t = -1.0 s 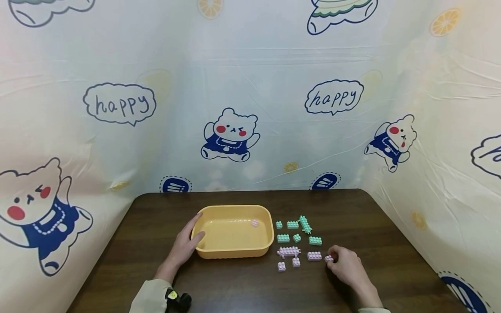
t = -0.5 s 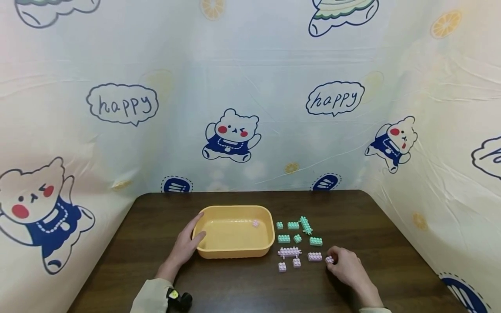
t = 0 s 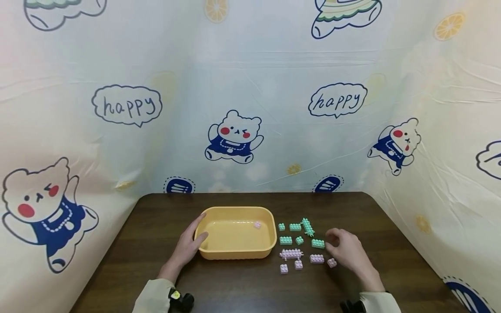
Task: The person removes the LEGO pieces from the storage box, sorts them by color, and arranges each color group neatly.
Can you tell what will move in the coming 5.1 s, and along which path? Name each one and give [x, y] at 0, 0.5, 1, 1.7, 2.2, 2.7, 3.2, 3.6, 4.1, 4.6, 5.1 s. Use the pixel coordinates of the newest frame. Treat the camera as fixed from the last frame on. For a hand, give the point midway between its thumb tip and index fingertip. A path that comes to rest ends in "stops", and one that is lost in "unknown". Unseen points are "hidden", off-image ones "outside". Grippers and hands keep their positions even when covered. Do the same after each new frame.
right hand: [319, 242] [293, 223] [274, 214] [255, 218] [253, 224] [249, 223] [252, 225] [251, 225] [250, 226] [247, 225] [251, 223]

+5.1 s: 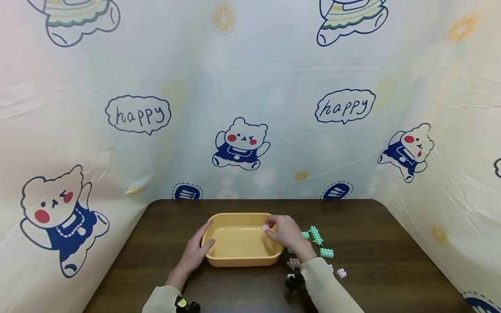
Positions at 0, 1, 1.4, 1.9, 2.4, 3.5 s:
small lilac square LEGO brick: [266, 227] [287, 241] [297, 255] [308, 268] [311, 271] [320, 284]
right hand: [258, 229] [278, 242] [289, 255] [300, 270] [304, 272] [311, 286]

